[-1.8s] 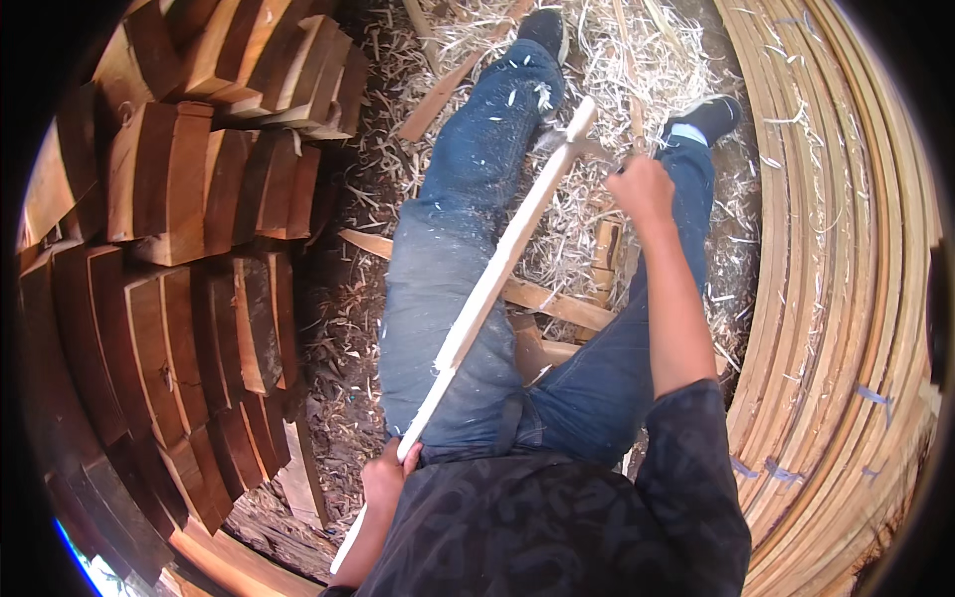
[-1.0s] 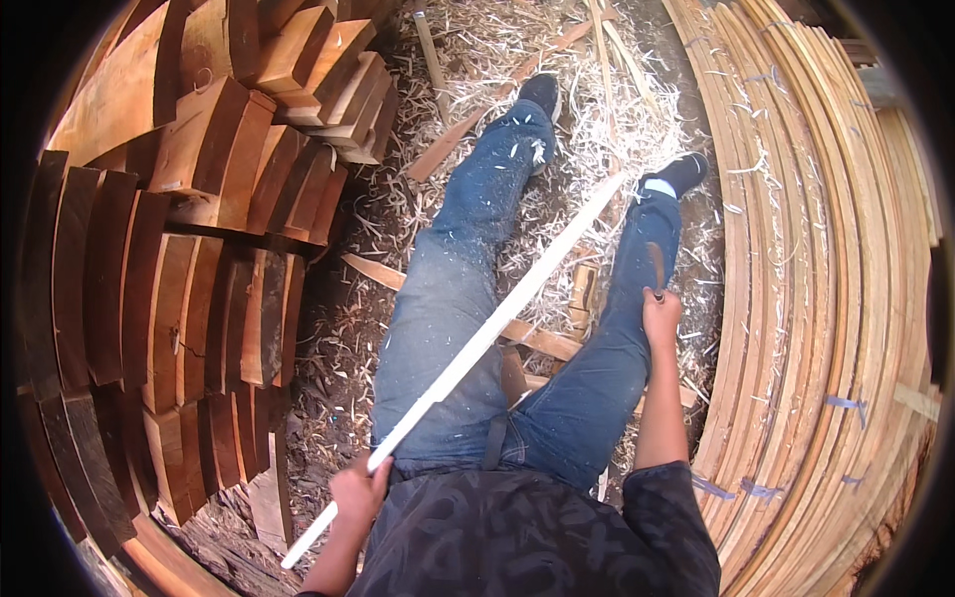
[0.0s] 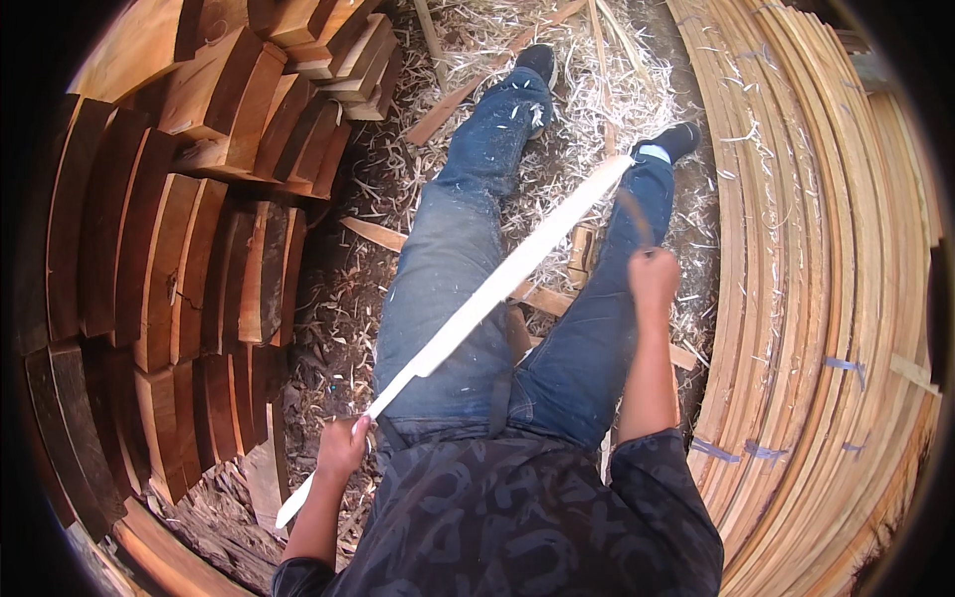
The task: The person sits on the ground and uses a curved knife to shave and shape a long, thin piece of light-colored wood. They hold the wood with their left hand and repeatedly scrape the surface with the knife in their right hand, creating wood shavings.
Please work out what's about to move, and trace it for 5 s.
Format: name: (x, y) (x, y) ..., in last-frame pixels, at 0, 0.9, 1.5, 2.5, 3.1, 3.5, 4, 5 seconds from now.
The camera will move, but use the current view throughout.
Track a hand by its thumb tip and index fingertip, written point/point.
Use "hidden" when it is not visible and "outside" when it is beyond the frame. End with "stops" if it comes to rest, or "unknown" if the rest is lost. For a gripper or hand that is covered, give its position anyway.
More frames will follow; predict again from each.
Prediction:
curved knife: (640, 227) (558, 239) (673, 196) (576, 212) (548, 240) (662, 195) (609, 195) (620, 204)
left hand: (367, 417)/(359, 433) (371, 415)/(359, 439) (363, 413)/(352, 435) (369, 420)/(358, 445) (368, 423)/(358, 444) (370, 428)/(361, 443) (379, 439)/(358, 455) (387, 441)/(369, 458)
right hand: (642, 249)/(643, 252) (592, 260)/(594, 251) (678, 221)/(684, 228) (599, 244)/(603, 241) (577, 255)/(578, 250) (671, 223)/(674, 224) (622, 216)/(628, 221) (635, 226)/(635, 221)

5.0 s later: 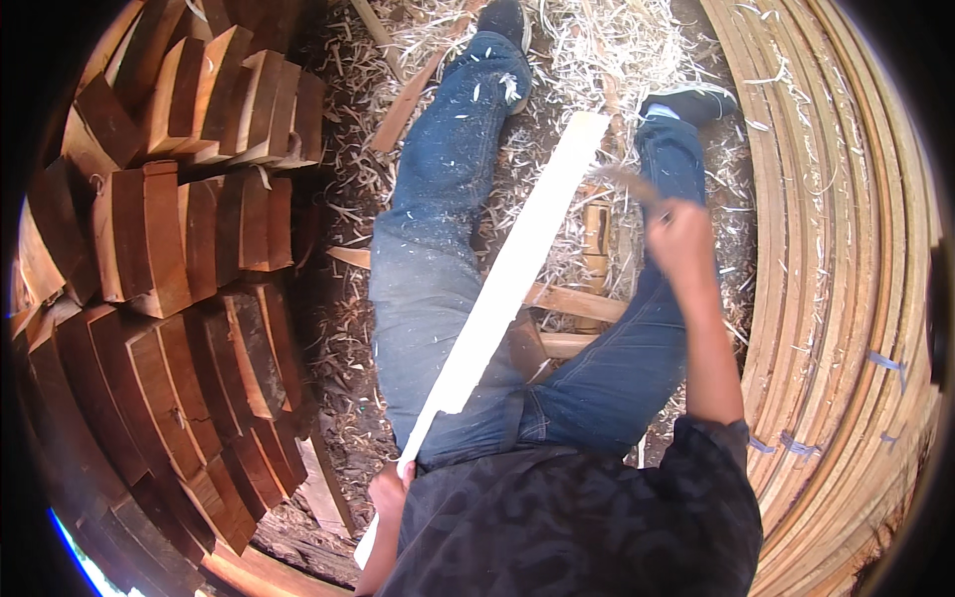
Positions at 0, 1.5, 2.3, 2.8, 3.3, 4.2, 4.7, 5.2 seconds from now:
long pale carved wooden piece: (472, 354) (482, 335) (490, 336) (473, 361) (477, 365) (474, 348) stops
curved knife: (636, 187) (641, 135) (700, 166) (594, 294) (569, 325) (621, 271) (648, 249) (703, 255)
left hand: (413, 460)/(400, 473) (419, 452)/(411, 459) (410, 435)/(399, 438) (394, 440)/(373, 449) (395, 435)/(383, 436) (394, 422)/(383, 436) (394, 421)/(384, 435) (397, 418)/(385, 428)
right hand: (656, 215)/(657, 206) (655, 170)/(668, 177) (715, 205)/(721, 210) (596, 316)/(604, 307) (574, 348)/(599, 347) (620, 299)/(637, 313) (651, 278)/(654, 295) (694, 277)/(681, 307)

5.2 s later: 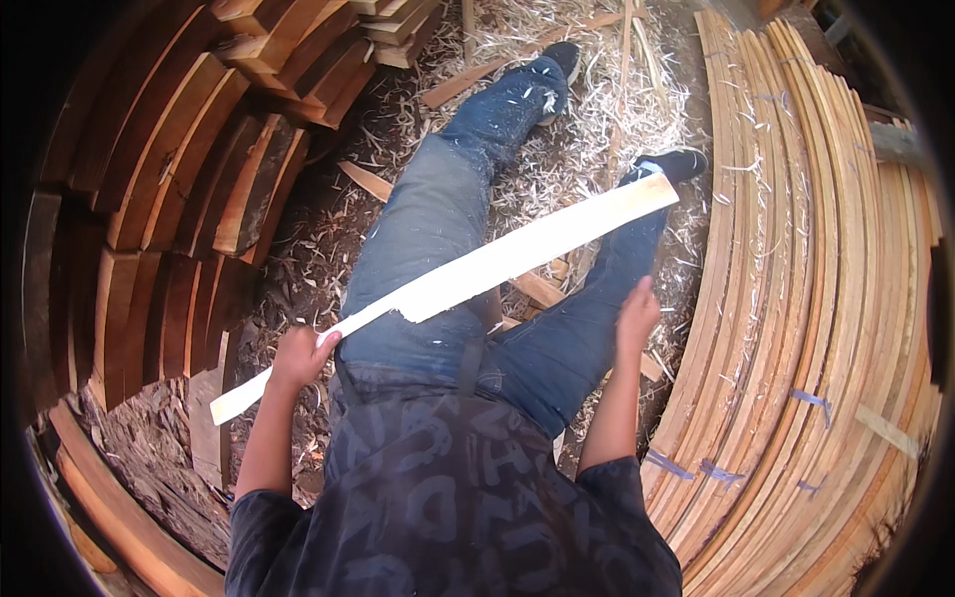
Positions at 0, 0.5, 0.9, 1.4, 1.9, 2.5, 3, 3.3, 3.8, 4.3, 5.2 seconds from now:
long pale carved wooden piece: (439, 290) (468, 274) (467, 261) (483, 247) (470, 247) (497, 208) (502, 207) (501, 200) stops
curved knife: (657, 263) (651, 281) (637, 278) (582, 259) (459, 300) (439, 294) (452, 302) (461, 278) (435, 293) (476, 254) (455, 260)
left hand: (339, 334)/(317, 349) (385, 320)/(359, 316) (380, 320)/(370, 333) (378, 329)/(385, 328) (347, 367)/(339, 375) (391, 350)/(382, 368) (394, 346)/(384, 363) (395, 345)/(385, 363) (395, 340)/(386, 361) (398, 336)/(388, 358) (398, 332)/(387, 356)
right hand: (646, 279)/(630, 303) (656, 287)/(625, 300) (638, 283)/(607, 300) (577, 277)/(572, 307) (463, 317)/(487, 330) (449, 307)/(483, 320) (459, 315)/(493, 320) (462, 303)/(493, 313) (462, 291)/(494, 300) (466, 286)/(496, 292) (467, 278)/(497, 285)

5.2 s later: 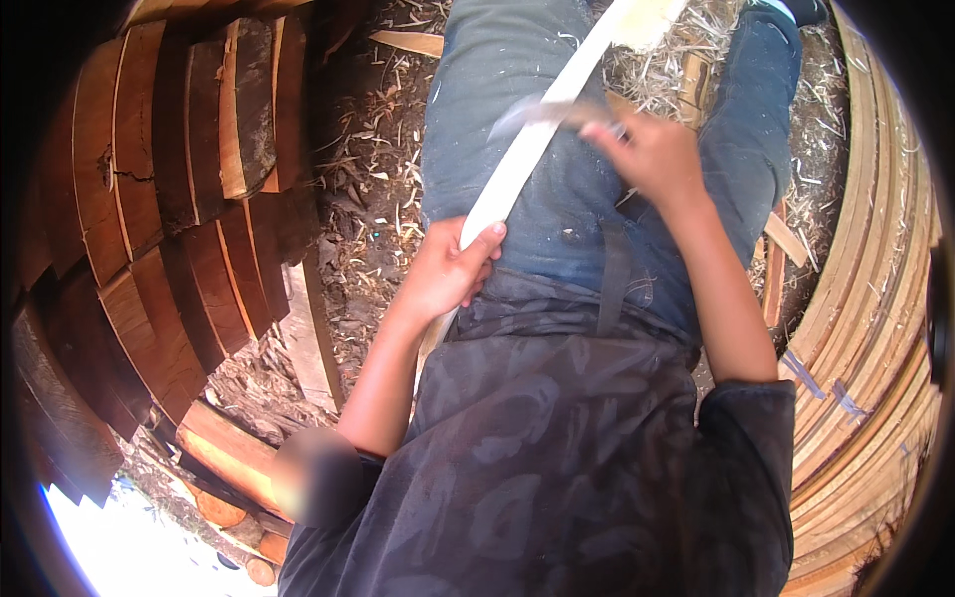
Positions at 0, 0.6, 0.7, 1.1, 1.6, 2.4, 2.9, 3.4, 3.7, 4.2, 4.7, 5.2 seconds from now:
long pale carved wooden piece: (615, 24) (605, 29) (604, 24) (598, 29) (603, 26) (600, 31) (594, 29) (593, 26) (602, 30) (597, 33) (597, 26) (602, 23)
curved knife: (561, 113) (544, 155) (587, 89) (546, 160) (573, 108) (549, 117) (557, 75) (592, 64) (594, 89) (543, 140) (597, 60) (627, 31)
right hand: (585, 136)/(625, 142) (569, 167)/(614, 167) (603, 121)/(642, 130) (565, 175)/(611, 169) (587, 132)/(624, 136) (574, 141)/(618, 139) (586, 98)/(621, 110) (608, 81)/(630, 101) (620, 110)/(646, 128) (568, 145)/(605, 138) (611, 88)/(641, 116) (645, 59)/(642, 91)

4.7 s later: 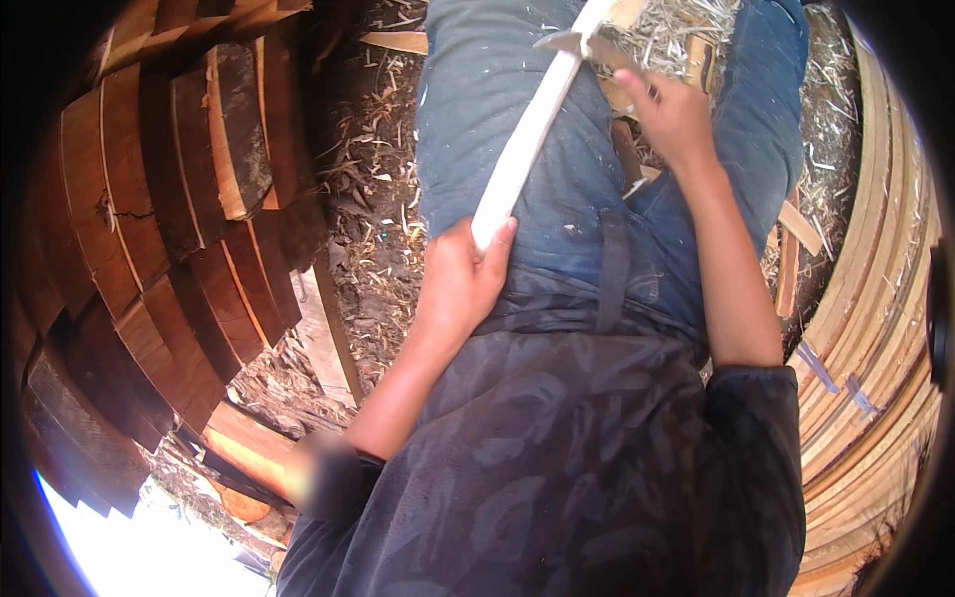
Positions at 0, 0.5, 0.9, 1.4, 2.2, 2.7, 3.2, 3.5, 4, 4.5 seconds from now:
curved knife: (597, 49) (627, 17) (606, 114) (670, 26) (569, 115) (597, 74) (610, 113) (566, 75) (615, 49) (667, 18)
left hand: (509, 227)/(489, 244) (510, 228)/(490, 243) (498, 245)/(483, 250) (500, 241)/(483, 245) (504, 233)/(483, 240) (504, 232)/(483, 240) (483, 240)/(469, 251) (492, 223)/(475, 226) (497, 216)/(480, 220) (500, 221)/(479, 221)
right hand: (612, 79)/(646, 107) (646, 47)/(646, 80) (617, 135)/(642, 142) (665, 65)/(683, 99) (585, 127)/(631, 129) (608, 86)/(634, 101) (624, 134)/(646, 140) (585, 100)/(631, 123) (613, 88)/(649, 88) (659, 45)/(665, 75)

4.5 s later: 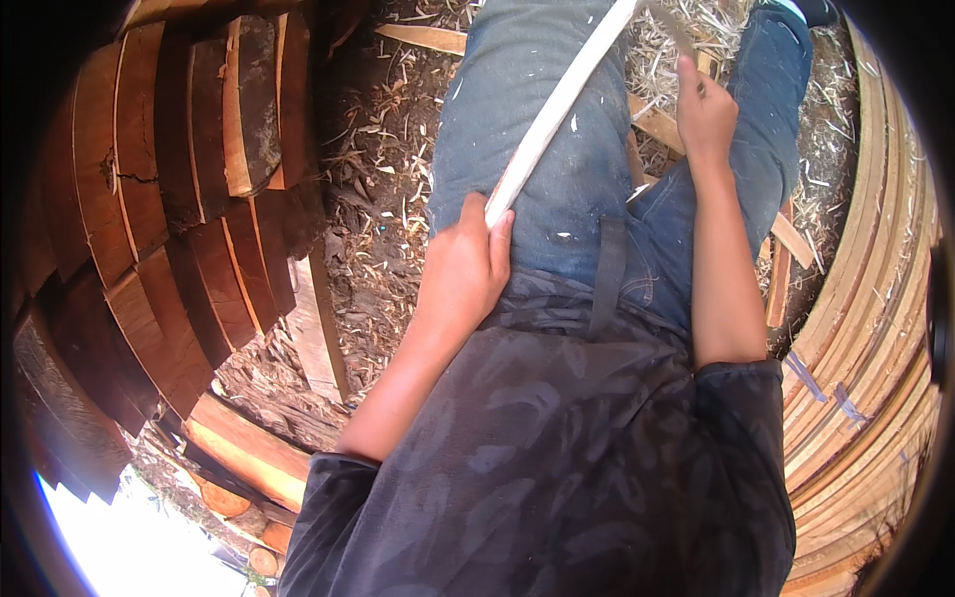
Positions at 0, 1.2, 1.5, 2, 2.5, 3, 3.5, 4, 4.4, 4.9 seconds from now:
long pale carved wooden piece: (619, 15) (601, 29) (580, 38) (588, 27) (626, 19) (604, 16) (617, 9) (636, 0) stops
curved knife: (675, 30) (581, 87) (622, 38) (604, 53) (722, 27) (617, 36) (573, 78) (604, 53) (632, 29) (569, 122)
left hand: (506, 216)/(484, 216) (497, 203)/(488, 200) (496, 200)/(486, 200) (495, 196)/(487, 200) (501, 196)/(491, 215) (494, 191)/(488, 225) (493, 192)/(490, 224) (498, 191)/(494, 225) stops
right hand: (666, 55)/(668, 85) (602, 111)/(633, 101) (637, 56)/(662, 82) (611, 76)/(644, 83) (711, 43)/(711, 62) (625, 62)/(656, 74) (599, 85)/(637, 102) (598, 82)/(639, 106) (615, 70)/(652, 101) (588, 133)/(621, 134)

